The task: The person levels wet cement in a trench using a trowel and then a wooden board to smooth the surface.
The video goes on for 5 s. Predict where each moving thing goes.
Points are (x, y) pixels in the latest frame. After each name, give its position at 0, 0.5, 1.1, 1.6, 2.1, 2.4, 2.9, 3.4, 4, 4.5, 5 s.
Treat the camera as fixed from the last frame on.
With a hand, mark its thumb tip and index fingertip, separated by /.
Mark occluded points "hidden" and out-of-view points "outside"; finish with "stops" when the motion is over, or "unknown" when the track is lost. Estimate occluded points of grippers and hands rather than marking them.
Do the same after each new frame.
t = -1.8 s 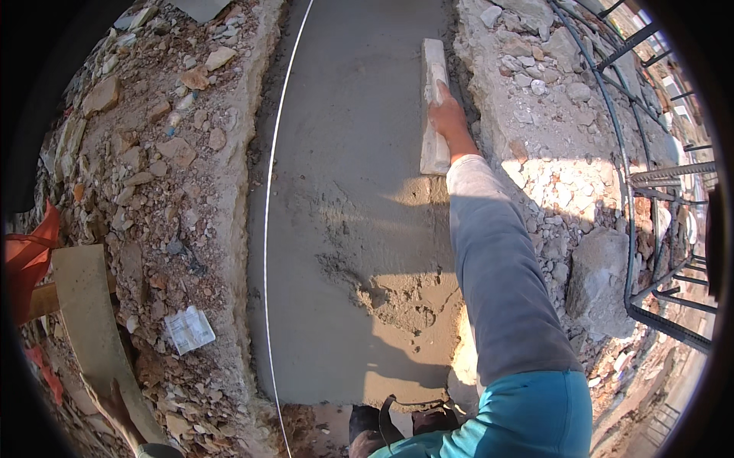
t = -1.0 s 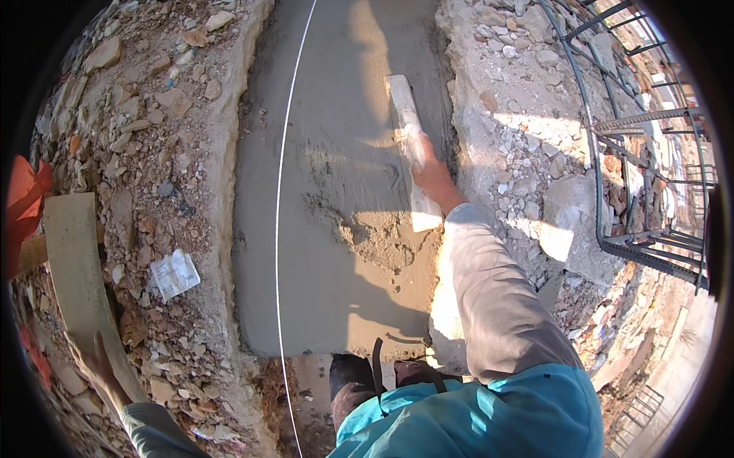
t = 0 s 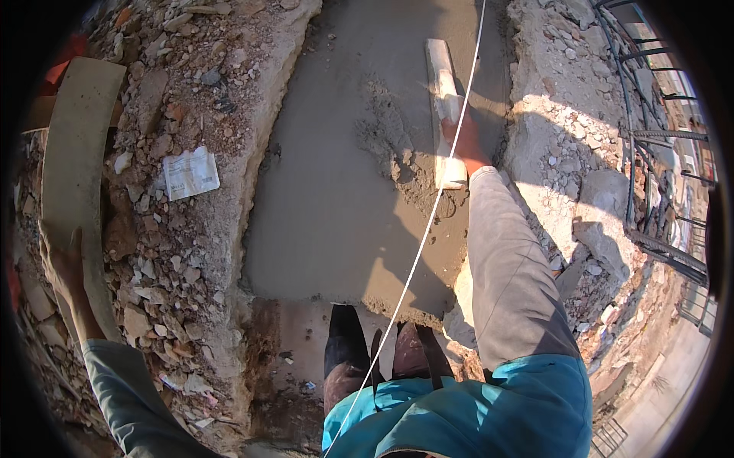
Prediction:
wooden hand float: (446, 112) (425, 149) (392, 116) (391, 178) (400, 153) (451, 210) (409, 213) (393, 266) (333, 160) (342, 80) (367, 128)
left hand: (69, 228)/(41, 218) (72, 224)/(43, 213) (72, 226)/(42, 214) (72, 227)/(42, 215) (71, 227)/(42, 213) (72, 221)/(43, 206) outside/(67, 415) (402, 312)/(388, 305) (333, 178)/(319, 188) (342, 81)/(322, 79) (364, 141)/(346, 137)
right hand: (440, 123)/(456, 98) (431, 175)/(447, 144) (383, 130)/(409, 109) (385, 198)/(403, 169) (392, 163)/(407, 144) (439, 223)/(456, 207) (405, 232)/(418, 212) (414, 307)/(414, 283) (500, 299)/(503, 286) (501, 299)/(502, 290) (504, 294)/(505, 286)

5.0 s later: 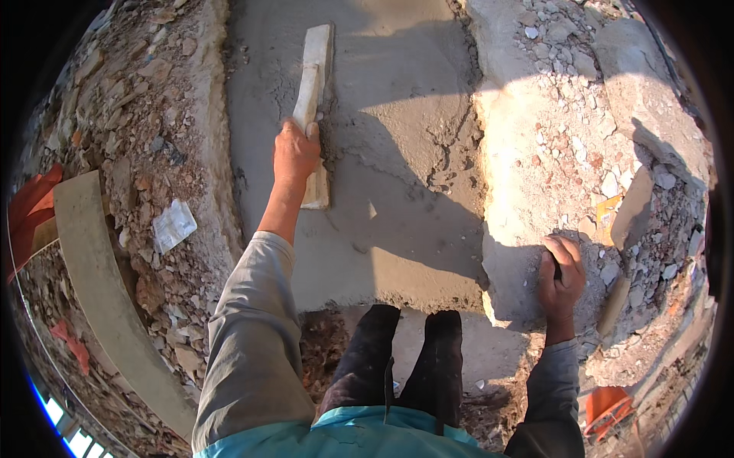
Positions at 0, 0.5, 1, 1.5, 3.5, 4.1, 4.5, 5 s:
wooden hand float: (312, 112) (375, 193) (307, 52) (355, 77) (431, 215) (457, 203) (445, 237) (459, 221)
left hand: (314, 126)/(296, 131) (363, 215)/(344, 213) (307, 55)/(288, 59) (349, 89)/(326, 87) unknown
right hand: (550, 253)/(547, 241) (549, 253)/(547, 235) (551, 256)/(546, 245) (550, 256)/(544, 245) (426, 249)/(443, 225) (453, 224)/(479, 201) (446, 260)/(468, 231) (451, 241)/(473, 215)

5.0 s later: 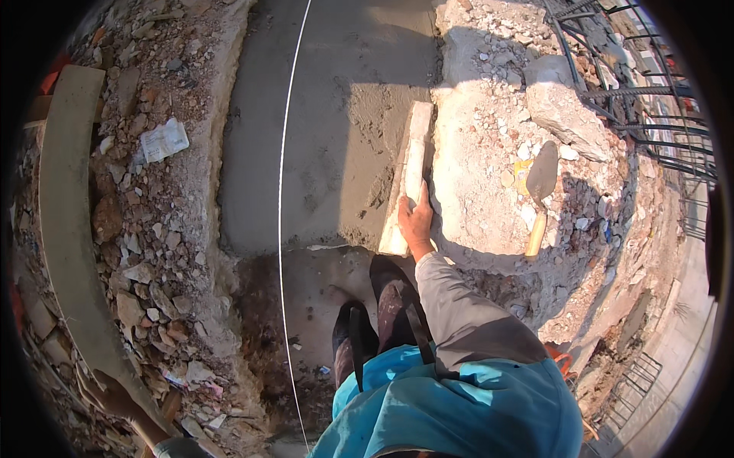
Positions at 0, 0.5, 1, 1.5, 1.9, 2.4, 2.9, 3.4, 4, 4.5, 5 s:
wooden hand float: (411, 177) (408, 148) (383, 168) (382, 161) (386, 139) (386, 94) (406, 61) (404, 51) (389, 53) (344, 77) (358, 11)
left hand: (89, 368)/(76, 365) (109, 388)/(97, 383) (144, 379)/(132, 370) (171, 388)/(159, 378) (179, 389)/(165, 379) (195, 414)/(183, 407) (185, 406)/(172, 399) (58, 260)/(34, 248) (63, 268)/(42, 254) (63, 273)/(44, 262) (62, 277)/(43, 271)
right hand: (404, 191)/(422, 176) (399, 166)/(422, 152) (377, 184)/(398, 164) (386, 179)/(402, 147) (380, 157)/(397, 127) (388, 107)/(402, 81) (402, 67)/(419, 46) (408, 61)/(421, 37) (396, 67)/(401, 40) (366, 79)/(358, 51) (356, 16)/outside

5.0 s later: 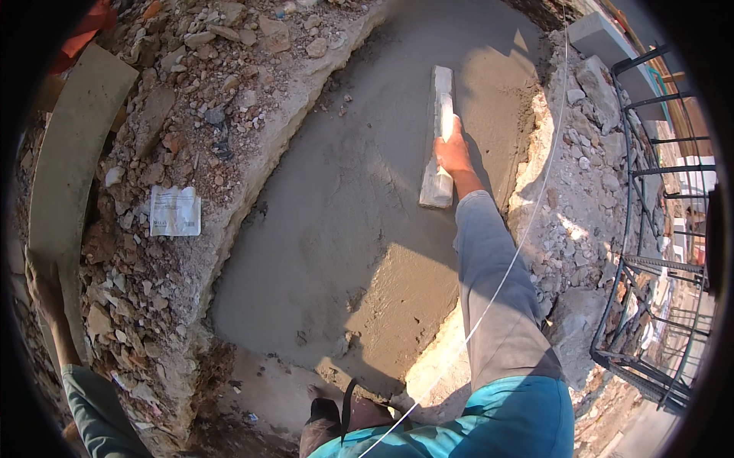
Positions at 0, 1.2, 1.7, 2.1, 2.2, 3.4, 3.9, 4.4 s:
wooden hand float: (440, 135) (425, 155) (414, 194) (420, 222) (410, 195) (358, 206) (362, 228) (388, 273)
left hand: (44, 263)/(27, 249) (50, 254)/(31, 238) stops
right hand: (435, 143)/(457, 120) (426, 168)/(442, 138) (407, 215)/(424, 179) (413, 235)/(438, 207) (406, 207)/(432, 177) (373, 217)/(385, 181) (375, 251)/(378, 210) (385, 296)/(404, 262)

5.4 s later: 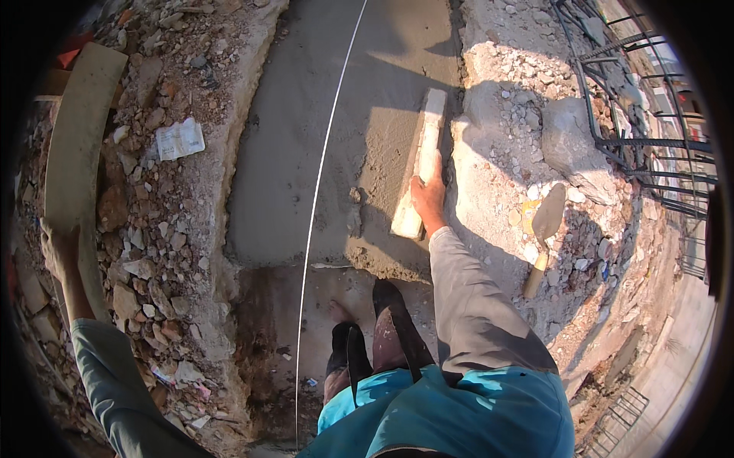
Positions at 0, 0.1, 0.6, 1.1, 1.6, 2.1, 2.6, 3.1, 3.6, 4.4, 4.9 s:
wooden hand float: (422, 163) (429, 134) (441, 113) (426, 112) (388, 150) (366, 118) (349, 232) (347, 169) (358, 167) (352, 158) (335, 166)
right hand: (412, 178)/(436, 152) (418, 148)/(441, 125) (433, 124)/(450, 103) (422, 122)/(435, 96) (400, 170)/(404, 136) (374, 134)/(374, 99) (374, 257)/(369, 223) (364, 197)/(355, 162) (370, 189)/(369, 152) (356, 183)/(364, 149) (339, 194)/(347, 158)

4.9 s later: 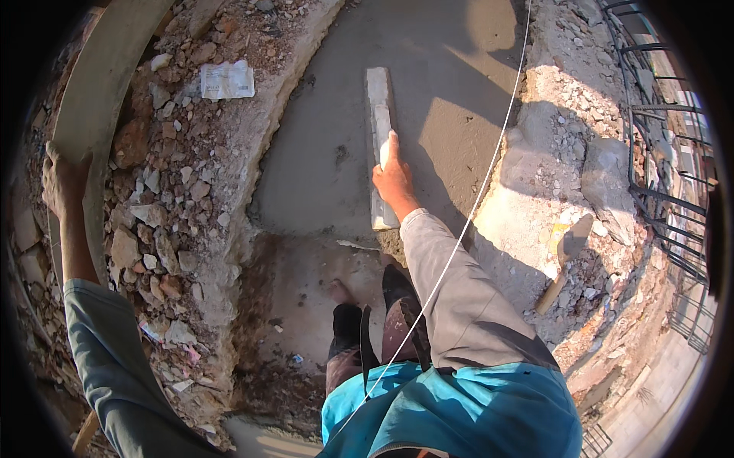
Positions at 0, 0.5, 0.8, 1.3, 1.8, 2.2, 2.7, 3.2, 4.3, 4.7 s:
wooden hand float: (382, 147) (429, 128) (349, 187) (455, 72) (365, 166) (410, 145) (350, 236) (361, 154) (367, 219) (437, 153)
left hand: (78, 155)/(50, 142) (78, 165)/(47, 149) (77, 173)/(48, 155) (71, 179)/(43, 165) (74, 168)/(48, 156) (75, 166)/(46, 156) (75, 163)/(46, 150) (77, 159)/(48, 146) (72, 166)/(44, 152) (75, 161)/(48, 147)
right hand: (380, 175)/(396, 141) (417, 146)/(441, 121) (368, 203)/(372, 169) (445, 68)/(459, 58) (376, 197)/(380, 165) (397, 162)/(414, 141) (349, 265)/(364, 237) (349, 160)/(374, 148) (359, 246)/(373, 226) (433, 155)/(450, 146)

